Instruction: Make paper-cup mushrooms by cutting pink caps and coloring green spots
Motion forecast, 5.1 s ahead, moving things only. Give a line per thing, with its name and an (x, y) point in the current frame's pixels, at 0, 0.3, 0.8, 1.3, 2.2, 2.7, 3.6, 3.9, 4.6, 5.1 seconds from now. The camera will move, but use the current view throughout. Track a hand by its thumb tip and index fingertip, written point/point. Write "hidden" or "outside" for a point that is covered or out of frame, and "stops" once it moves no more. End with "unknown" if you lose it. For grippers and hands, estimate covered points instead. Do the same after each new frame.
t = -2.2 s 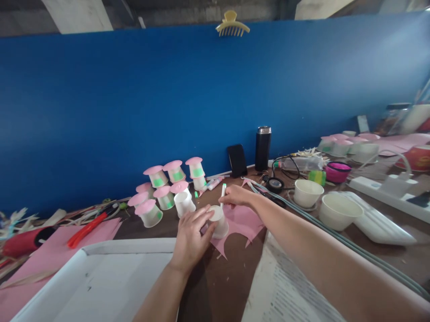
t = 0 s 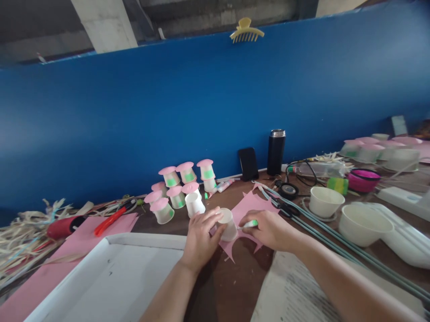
white paper cup: (227, 224) (227, 224) (226, 223) (227, 223) (214, 212) (209, 209) (235, 201) stops
white marker with green end: (249, 224) (249, 228) (244, 232) (238, 233) (262, 204) (267, 206) (259, 210) (257, 206) (255, 202) (305, 253)
left hand: (224, 225)/(225, 215) (224, 225)/(225, 214) (225, 224)/(225, 214) (225, 225)/(226, 215) (209, 217)/(200, 201) (206, 217)/(195, 202) (202, 216)/(205, 204) (207, 222)/(217, 213) (212, 224)/(219, 220) (213, 225)/(218, 225)
right hand: (246, 228)/(240, 228) (245, 232)/(239, 231) (243, 235)/(235, 236) (232, 237)/(227, 239) (252, 205)/(253, 209) (257, 208)/(256, 207) (250, 211)/(249, 215) (248, 207)/(250, 213) (253, 195)/(251, 201) (292, 197)/(288, 191)

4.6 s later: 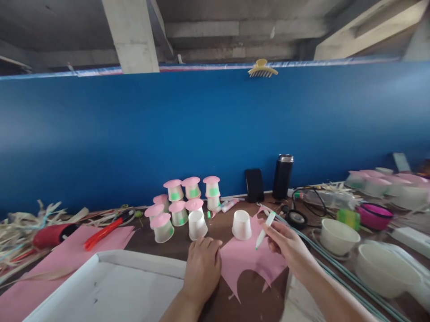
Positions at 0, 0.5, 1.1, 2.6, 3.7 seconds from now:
white marker with green end: (265, 230) (323, 300) stops
pink paper sheet with cutouts: (250, 255) (250, 255) (250, 255) (253, 256) (260, 236)
black-handled scissors: (284, 230) (284, 230) (288, 236) (274, 251) (296, 233)
left hand: (216, 250)/(224, 246) (217, 251)/(222, 252) (217, 253)/(220, 254) (224, 261)/(219, 256) (221, 243)/(220, 250)
right hand: (264, 222)/(260, 228) (303, 227)/(297, 220) (298, 238)/(289, 231) (279, 249)/(272, 247) (271, 230)/(263, 218)

